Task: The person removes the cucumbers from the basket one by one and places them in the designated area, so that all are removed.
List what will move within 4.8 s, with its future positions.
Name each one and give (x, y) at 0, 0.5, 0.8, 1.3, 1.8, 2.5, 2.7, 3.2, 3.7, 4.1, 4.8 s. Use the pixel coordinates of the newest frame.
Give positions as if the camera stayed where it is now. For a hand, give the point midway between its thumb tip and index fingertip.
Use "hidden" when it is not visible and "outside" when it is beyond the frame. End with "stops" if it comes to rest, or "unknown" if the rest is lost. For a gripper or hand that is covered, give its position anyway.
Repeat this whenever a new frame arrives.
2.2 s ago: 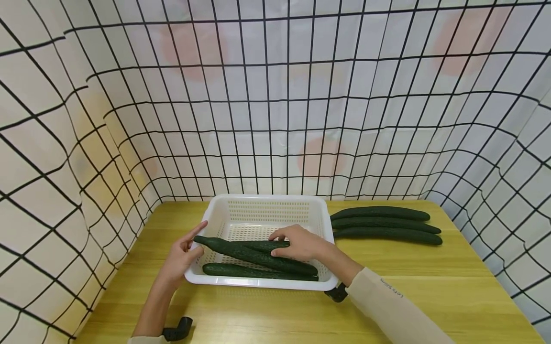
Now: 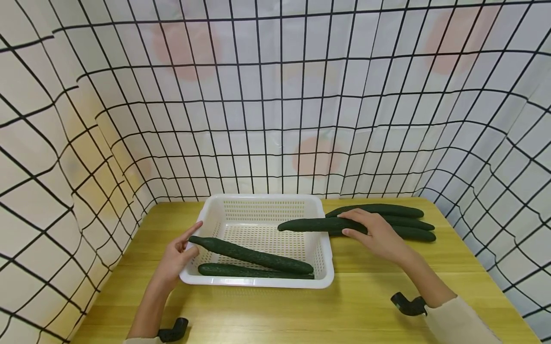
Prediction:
short dark green cucumber: (327, 225) (349, 224) (364, 226) (376, 231) (377, 237) (379, 241) (379, 242) (382, 247) stops
right hand: (344, 223) (366, 225) (380, 227) (392, 235) (390, 238) (389, 241) (389, 240) (373, 223) (343, 222) (319, 224) (283, 236)

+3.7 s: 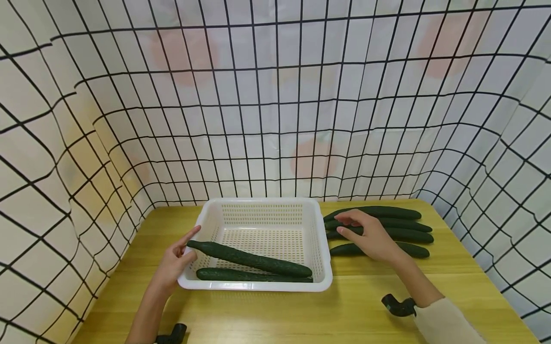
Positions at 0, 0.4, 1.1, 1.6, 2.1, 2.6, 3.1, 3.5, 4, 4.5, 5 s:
long bumpy dark green cucumber: (249, 260) (249, 260) (249, 260) (249, 260) (249, 260) (249, 260) (246, 255) (244, 248) (246, 243) (248, 236) (269, 230)
right hand: (341, 224) (317, 227) (281, 238) (265, 248) (267, 263) (267, 265) (268, 259) (269, 248) (270, 242) (273, 235) (294, 230)

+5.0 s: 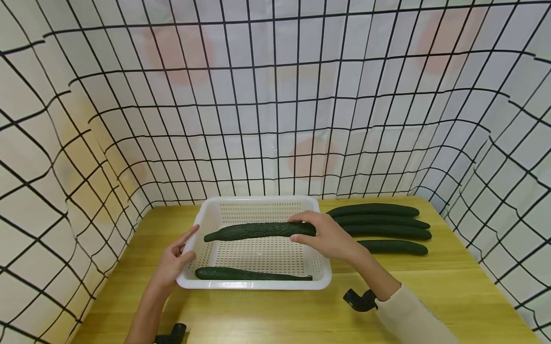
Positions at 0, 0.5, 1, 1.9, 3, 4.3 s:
long bumpy dark green cucumber: (268, 229) (299, 229) (334, 230) (383, 237) (387, 254) (390, 256)
right hand: (293, 229) (324, 231) (358, 231) (407, 239) (400, 252) (382, 238)

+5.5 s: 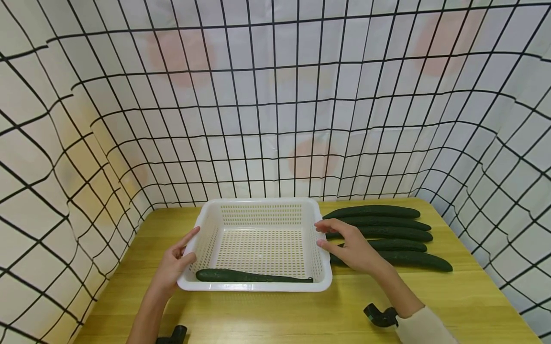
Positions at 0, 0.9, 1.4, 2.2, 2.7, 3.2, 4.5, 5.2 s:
tapered dark green cucumber: (251, 277) (251, 277) (251, 277) (251, 277) (251, 277) (251, 276) (256, 260) (276, 249)
right hand: (321, 234) (277, 243) (257, 252) (260, 272) (265, 278) (268, 279) (262, 261) (285, 251)

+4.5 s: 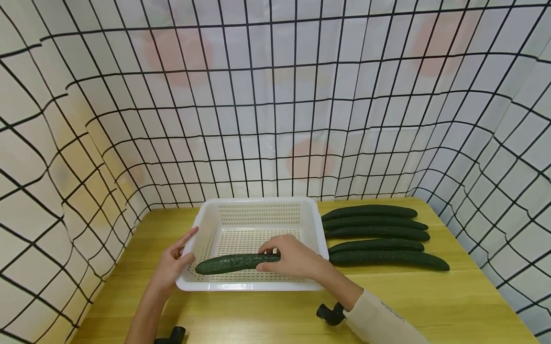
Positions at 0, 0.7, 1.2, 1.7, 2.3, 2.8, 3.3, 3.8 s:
tapered dark green cucumber: (254, 261) (274, 250) (301, 246) (325, 246) (349, 249) (378, 256) (388, 263) (391, 272)
right hand: (261, 261) (284, 251) (310, 247) (333, 247) (358, 250) (386, 257) (395, 265) (392, 271)

